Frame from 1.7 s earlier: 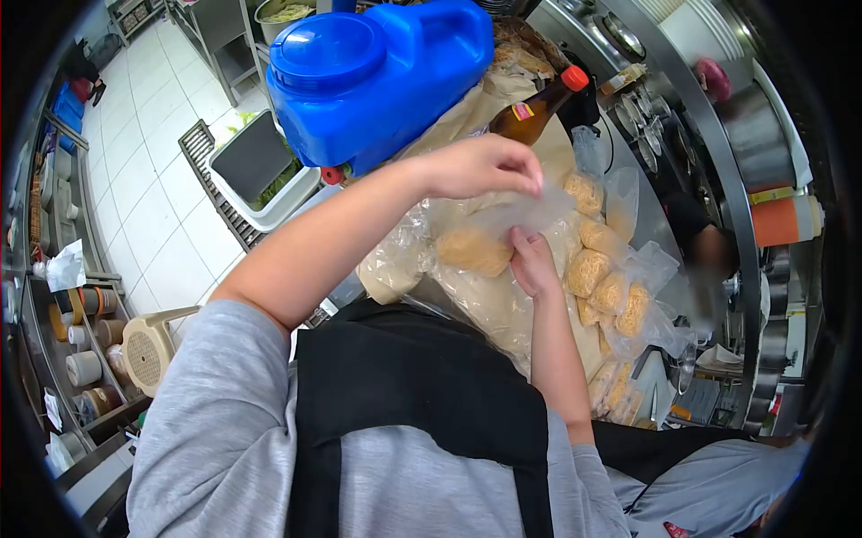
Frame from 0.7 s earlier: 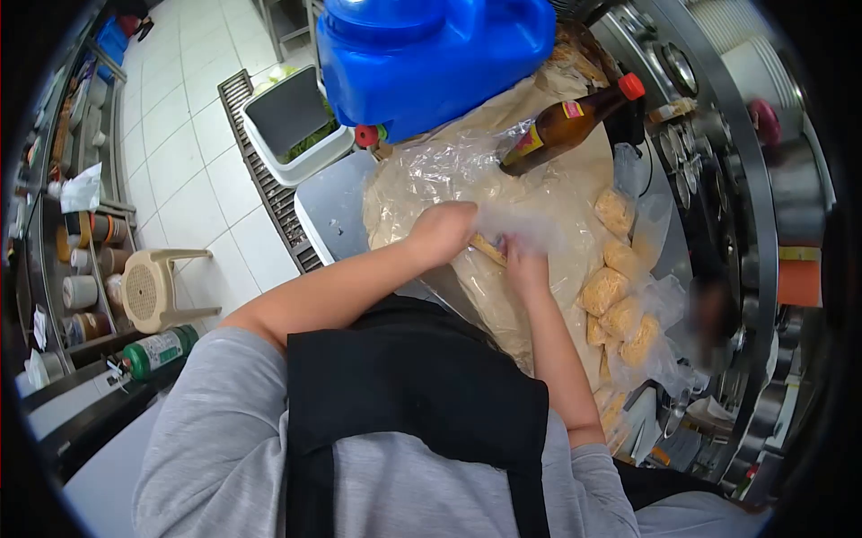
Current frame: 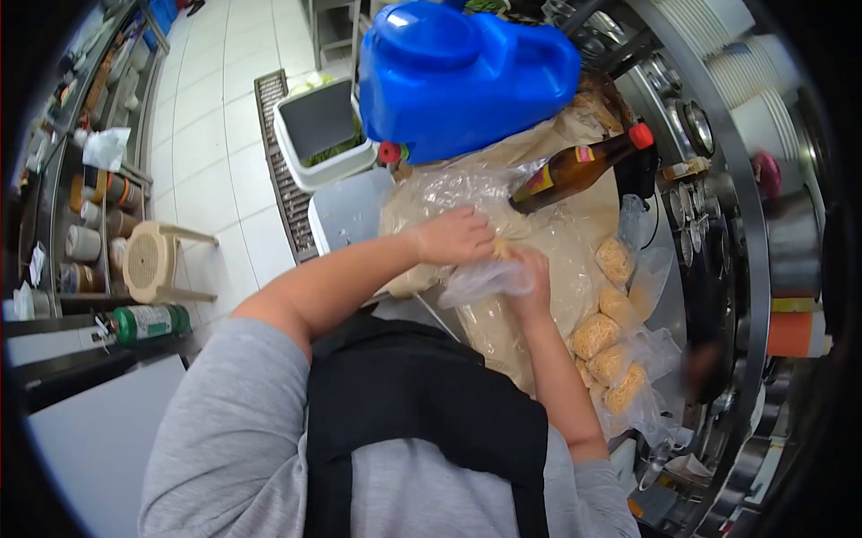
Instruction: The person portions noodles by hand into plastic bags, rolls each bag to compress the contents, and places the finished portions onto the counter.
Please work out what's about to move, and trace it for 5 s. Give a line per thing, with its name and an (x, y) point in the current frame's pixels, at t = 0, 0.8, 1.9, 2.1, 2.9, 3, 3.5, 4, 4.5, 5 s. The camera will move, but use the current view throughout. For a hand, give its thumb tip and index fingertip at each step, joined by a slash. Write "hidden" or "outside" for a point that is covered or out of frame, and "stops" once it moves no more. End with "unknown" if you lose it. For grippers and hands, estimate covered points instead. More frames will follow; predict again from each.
clear plastic bag of noodles: (496, 261) (502, 259) (504, 317) (525, 362) (580, 449) stops
clear plastic bag of noodles: (617, 305) (617, 305) (617, 305) (617, 305) (629, 314) (627, 312) (488, 286) (526, 235) (524, 232) (499, 262)
left hand: (472, 251)/(478, 244) (502, 237)/(509, 218) (506, 335)/(504, 300) (532, 373)/(537, 345) (645, 330)/(651, 328) (660, 326)/(663, 328) (583, 225)/(581, 211) (551, 211)/(548, 190) (499, 231)/(508, 216) (476, 239)/(478, 237)
right hand: (509, 259)/(512, 251) (519, 251)/(525, 252) (512, 326)/(538, 311) (524, 378)/(544, 368) (639, 394)/(665, 382) (658, 364)/(689, 347) (609, 320)/(624, 316) (531, 252)/(538, 235) (546, 233)/(543, 226) (511, 241)/(510, 236)

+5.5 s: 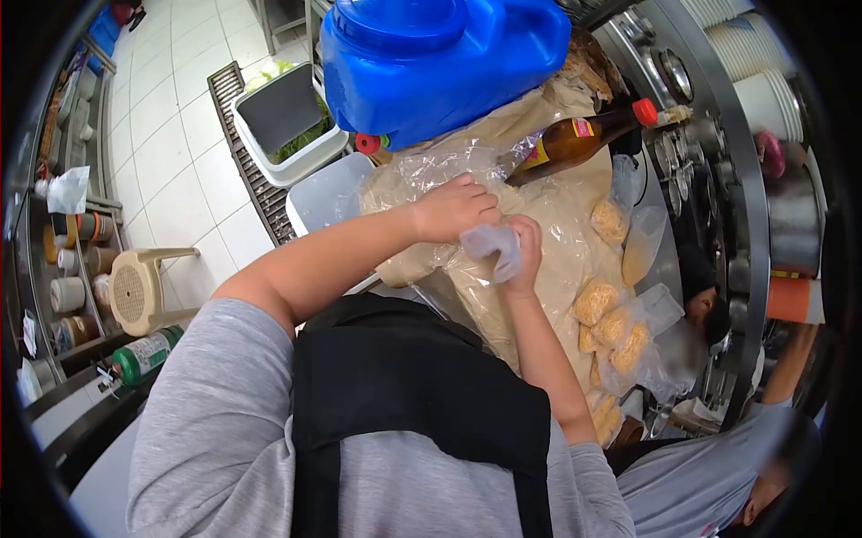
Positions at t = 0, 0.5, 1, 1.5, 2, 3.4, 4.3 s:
clear plastic bag of noodles: (493, 239) (481, 230) (491, 244) (478, 231) (434, 271) (497, 265) (501, 260)
left hand: (485, 234)/(482, 217) (468, 211)/(466, 201) (483, 241)/(492, 227) (467, 234)/(476, 211) (479, 270)/(464, 289) (480, 287)/(476, 253) (501, 293)/(478, 240)
right hand: (499, 232)/(503, 220) (508, 219)/(500, 226) (506, 215)/(498, 228) (453, 237)/(488, 208) (466, 256)/(472, 237) (485, 277)/(495, 250) (477, 270)/(485, 237)

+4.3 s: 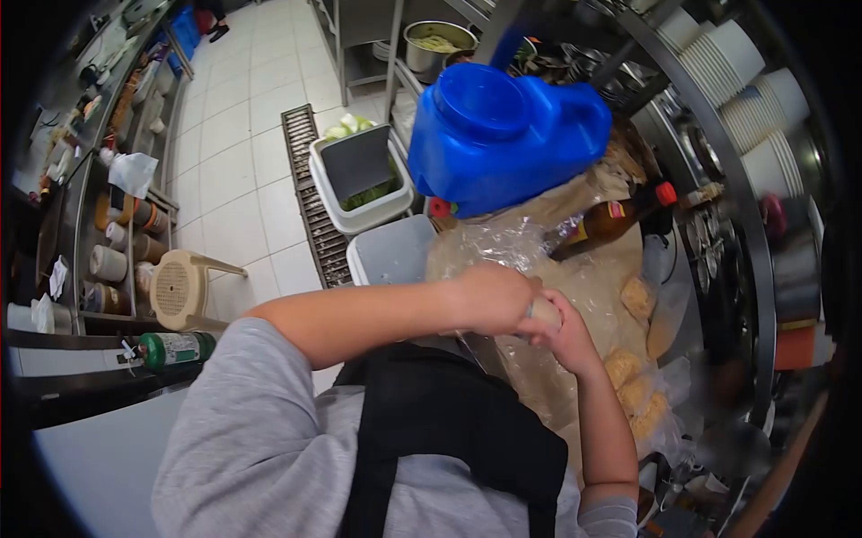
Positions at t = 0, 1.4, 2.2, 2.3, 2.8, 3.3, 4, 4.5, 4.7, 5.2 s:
clear plastic bag of noodles: (541, 315) (520, 298) (594, 462) (594, 460) (601, 462) stops
clear plastic bag of noodles: (636, 391) (636, 391) (634, 400) (634, 400) (611, 395) (583, 432) (597, 398) (564, 359) (530, 334) (575, 322)
left hand: (539, 340)/(524, 297) (482, 250)/(511, 278) (645, 411)/(667, 394) (649, 411)/(674, 387) (635, 385)/(642, 385) (600, 441)/(621, 438) (624, 399)/(648, 393) (622, 335)/(619, 344) (609, 336)/(614, 339) (602, 300)/(613, 307)
right hand: (521, 322)/(530, 297) (552, 311)/(559, 295) (590, 475)/(590, 469) (591, 475)/(590, 466) (621, 455)/(635, 448) (607, 445)/(610, 442) (667, 394)/(661, 404) (636, 409)/(630, 398) (614, 397)/(617, 386) (607, 361)/(607, 353)

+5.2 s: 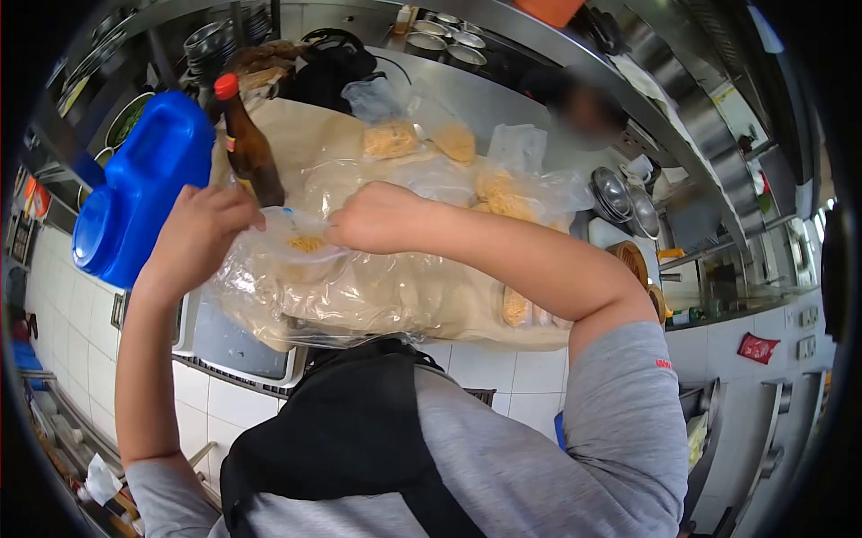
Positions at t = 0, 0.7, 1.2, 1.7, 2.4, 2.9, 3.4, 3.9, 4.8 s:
clear plastic bag of noodles: (302, 245) (268, 249) (271, 274) (274, 287) (295, 269) (284, 278) (296, 270) (303, 283) (540, 277)
clear plastic bag of noodles: (416, 207) (416, 207) (416, 207) (416, 207) (416, 207) (416, 207) (416, 207) (416, 207) (434, 192)
left hand: (241, 234)/(253, 225) (232, 212)/(235, 202) (263, 226)/(279, 231) (284, 293)/(285, 275) (286, 256)/(276, 253) (291, 285)/(283, 276) (292, 286)/(288, 264) (304, 298)/(290, 269) (452, 179)/(459, 156)
right hand: (351, 241)/(348, 233) (298, 231)/(304, 214) (287, 222)/(285, 218) (315, 286)/(307, 280) (299, 247)/(303, 242) (302, 267)/(309, 261) (306, 233)/(312, 236) (323, 292)/(310, 261) (540, 305)/(544, 276)

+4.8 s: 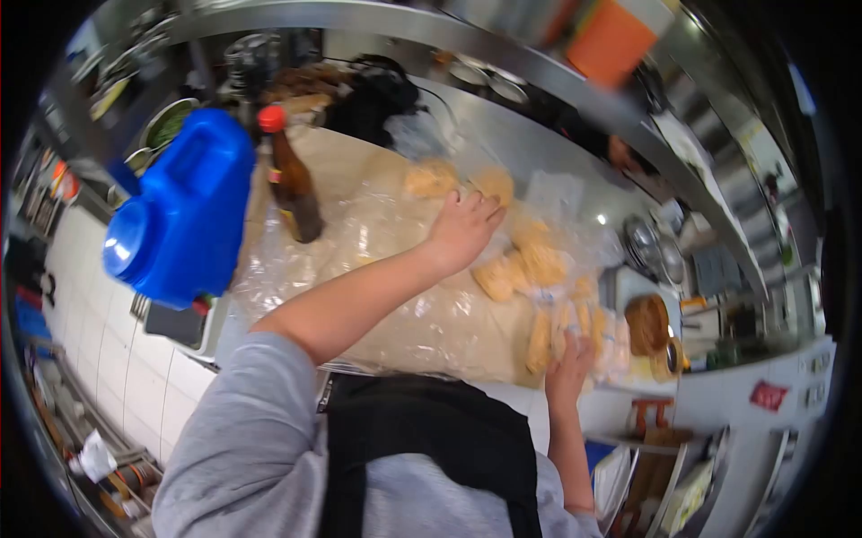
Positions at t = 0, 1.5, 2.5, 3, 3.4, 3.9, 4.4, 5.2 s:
clear plastic bag of noodles: (471, 237) (358, 313) (386, 294) (382, 297) (361, 308) (432, 298) (588, 321) hidden
left hand: (491, 231)/(501, 208) (312, 283)/(309, 273) (359, 291)/(349, 284) (351, 312)/(345, 308) (326, 293)/(315, 278) (425, 310)/(423, 282) (455, 322)/(460, 303) (160, 484)/(155, 476)
right hand: (563, 355)/(570, 329) (360, 295)/(361, 288) (369, 279)/(373, 276) (379, 292)/(384, 296) (364, 320)/(350, 297) (446, 327)/(457, 294) (580, 334)/(594, 311) (170, 419)/(167, 404)

